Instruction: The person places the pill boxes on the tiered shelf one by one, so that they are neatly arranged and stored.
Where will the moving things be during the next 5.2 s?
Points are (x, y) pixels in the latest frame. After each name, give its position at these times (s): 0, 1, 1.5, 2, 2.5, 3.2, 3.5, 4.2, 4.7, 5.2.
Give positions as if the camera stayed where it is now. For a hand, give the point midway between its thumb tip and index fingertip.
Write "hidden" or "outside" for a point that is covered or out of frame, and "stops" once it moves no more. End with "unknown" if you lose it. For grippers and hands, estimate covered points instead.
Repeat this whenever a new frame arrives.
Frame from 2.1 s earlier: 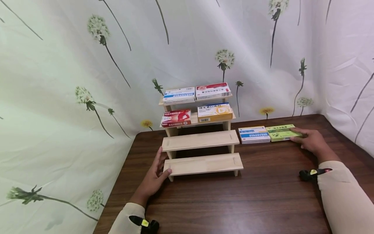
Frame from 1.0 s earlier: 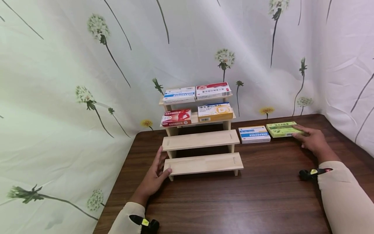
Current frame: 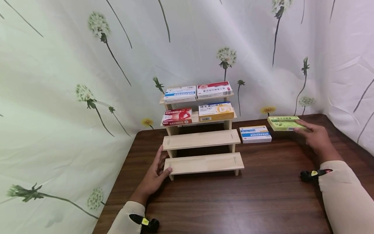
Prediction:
green pill box: (286, 123) (277, 106) (270, 103) (250, 112) (236, 116) (213, 127) (205, 131) (192, 138) (188, 140) (186, 141)
right hand: (286, 123) (280, 108) (274, 106) (254, 114) (239, 118) (214, 131) (206, 135) (192, 141) (188, 144) (185, 145)

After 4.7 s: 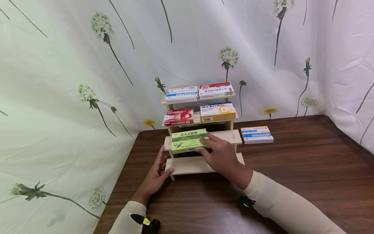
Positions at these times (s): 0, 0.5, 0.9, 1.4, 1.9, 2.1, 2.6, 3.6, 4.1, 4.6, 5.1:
green pill box: (190, 140) (187, 141) (184, 140) stops
right hand: (190, 144) (187, 145) (184, 147) (183, 148) (183, 148) (183, 147) (182, 143) (196, 146) (207, 148) (220, 145) (230, 142)

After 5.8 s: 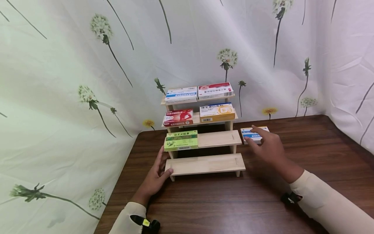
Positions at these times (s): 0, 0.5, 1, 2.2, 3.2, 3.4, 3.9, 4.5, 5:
right hand: (241, 132) (245, 131) (247, 131) (253, 132) (253, 135) stops

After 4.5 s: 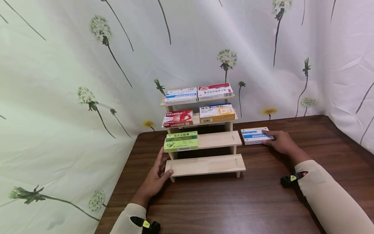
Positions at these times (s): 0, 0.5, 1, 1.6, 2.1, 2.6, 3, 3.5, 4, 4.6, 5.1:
white and blue pill box with orange edge: (257, 136) (257, 135) (256, 135) (256, 134) (257, 133) (258, 129) (258, 128) (261, 127) (263, 126) (266, 123) (268, 121)
right hand: (255, 136) (255, 136) (255, 135) (256, 134) (256, 132) (257, 129) (257, 128) (260, 127) (262, 126) (265, 124) (268, 123)

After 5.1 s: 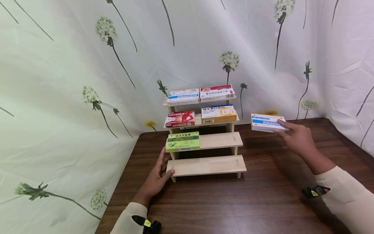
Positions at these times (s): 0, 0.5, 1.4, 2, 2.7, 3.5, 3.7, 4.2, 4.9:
white and blue pill box with orange edge: (269, 123) (269, 121) (267, 117) (260, 118) (249, 122) (232, 131) (230, 135) (225, 139) (223, 139)
right hand: (269, 125) (270, 123) (269, 120) (262, 122) (252, 126) (235, 135) (232, 137) (226, 141) (224, 141)

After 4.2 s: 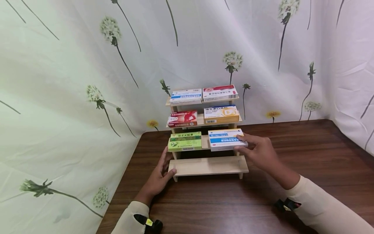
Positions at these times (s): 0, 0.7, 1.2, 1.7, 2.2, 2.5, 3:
right hand: (228, 141) (226, 142) (226, 142) (225, 142) (226, 141) (228, 142) (235, 144)

